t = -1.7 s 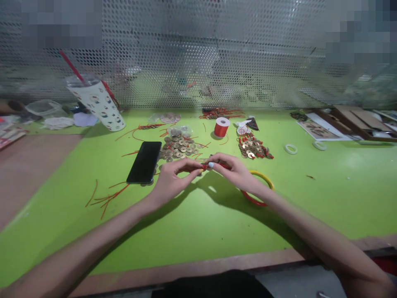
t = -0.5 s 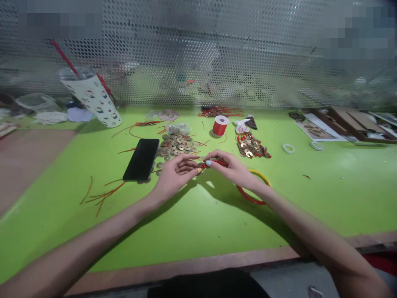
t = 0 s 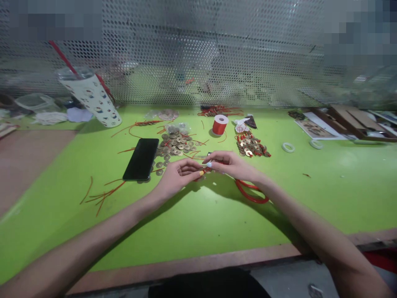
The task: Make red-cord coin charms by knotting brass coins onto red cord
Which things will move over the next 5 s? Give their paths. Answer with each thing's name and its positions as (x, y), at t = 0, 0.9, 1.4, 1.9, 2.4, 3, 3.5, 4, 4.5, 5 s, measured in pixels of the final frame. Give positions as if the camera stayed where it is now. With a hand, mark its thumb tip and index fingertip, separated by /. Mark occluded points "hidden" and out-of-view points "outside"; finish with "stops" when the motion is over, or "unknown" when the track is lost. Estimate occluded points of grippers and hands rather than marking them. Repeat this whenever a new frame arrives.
red-cord brass coin charm: (205, 170) (201, 173) (200, 173) (203, 167) (201, 175) (197, 178) (198, 177) (200, 171) (197, 168) (196, 166)
left hand: (207, 174)/(202, 169) (205, 170)/(204, 168) (205, 171)/(206, 171) (205, 172)/(202, 173) (206, 168)/(205, 173) (204, 170)/(203, 177) (204, 169)/(199, 179) (205, 171)/(200, 178) (204, 173)/(202, 170) (200, 169)/(200, 166)
right hand: (208, 165)/(202, 165) (210, 161)/(203, 161) (206, 160)/(200, 161) (213, 160)/(211, 160) (212, 160)/(208, 158) (206, 164)/(207, 167) (204, 165)/(207, 170) (208, 161)/(208, 162) (212, 156)/(212, 155) (212, 154)/(209, 156)

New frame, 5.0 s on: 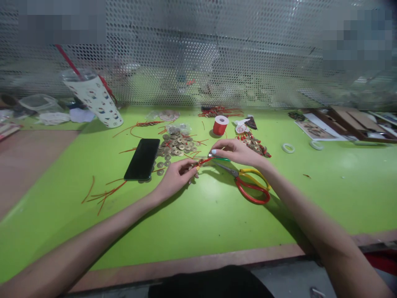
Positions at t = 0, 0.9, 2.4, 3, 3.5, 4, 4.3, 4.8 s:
left hand: (201, 169)/(201, 167) (201, 168)/(200, 166) (199, 165)/(203, 161) (198, 166)/(202, 160) (197, 163)/(199, 167) (195, 160)/(201, 171) (193, 158)/(198, 169) (198, 162)/(201, 174)
right hand: (212, 154)/(210, 156) (205, 166)/(200, 161) (205, 158)/(208, 166) (207, 155)/(208, 160) (201, 156)/(203, 160) (198, 158)/(204, 163) (200, 159)/(206, 162) (201, 156)/(207, 163)

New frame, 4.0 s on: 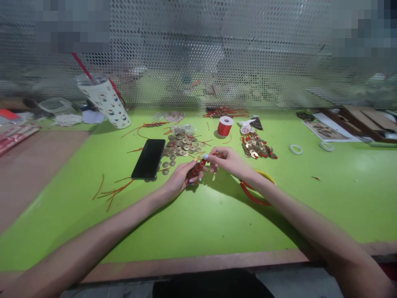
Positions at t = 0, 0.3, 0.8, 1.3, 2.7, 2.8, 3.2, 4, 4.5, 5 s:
red-cord brass coin charm: (197, 169) (197, 168) (200, 170) (200, 170) (199, 170) (199, 171) (198, 172) (206, 163) stops
left hand: (200, 160)/(206, 171) (198, 158)/(202, 170) (202, 162)/(205, 175) (202, 162)/(206, 175) (202, 160)/(203, 168) (203, 161)/(203, 168) (199, 159)/(202, 166) (209, 172)/(205, 168) (208, 172)/(204, 167) (205, 168)/(205, 167)
right hand: (203, 158)/(208, 163) (204, 159)/(211, 162) (205, 156)/(212, 163) (203, 159)/(210, 164) (204, 161)/(206, 163) (204, 161)/(206, 163) (205, 159)/(206, 161) (207, 152)/(209, 156) stops

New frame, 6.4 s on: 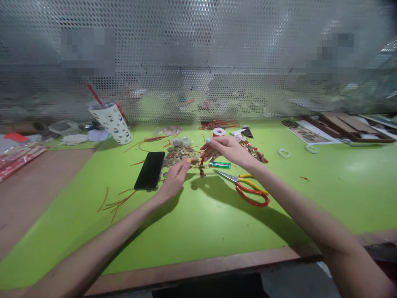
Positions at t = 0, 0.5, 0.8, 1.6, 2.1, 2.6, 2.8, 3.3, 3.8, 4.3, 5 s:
red-cord brass coin charm: (202, 164) (207, 170) (207, 170) (204, 180) (204, 181) (201, 179) (201, 178) (203, 182) (211, 181) (221, 178) (248, 163)
left hand: (191, 161)/(198, 163) (199, 155)/(212, 163) (203, 158)/(208, 160) (197, 155)/(201, 154) (194, 151)/(198, 150) (193, 152)/(196, 152) (189, 151)/(192, 151) (196, 152)/(200, 153) (211, 153)/(215, 154) (222, 179)/(224, 179) (213, 194)/(213, 194)
right hand: (205, 140)/(202, 152) (204, 137)/(200, 146) (212, 147)/(203, 155) (206, 186)/(208, 196) (207, 195)/(211, 205) (206, 198)/(211, 207) (207, 195)/(209, 202) (213, 196)/(212, 199) (207, 181)/(205, 187) (220, 164)/(215, 169) (248, 155)/(242, 158)

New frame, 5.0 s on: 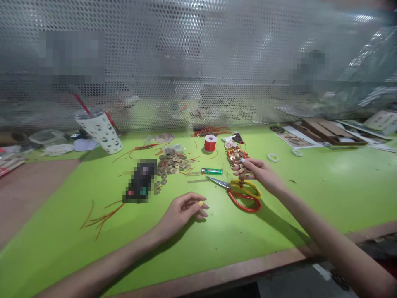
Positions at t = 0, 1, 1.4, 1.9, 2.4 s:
red-cord brass coin charm: (240, 169) (234, 160) stops
left hand: (206, 202)/(206, 202) (206, 206)/(208, 209) stops
right hand: (239, 161)/(234, 164) (230, 152)/(229, 155) (231, 153)/(230, 156) (230, 149)/(229, 153) (232, 149)/(231, 149)

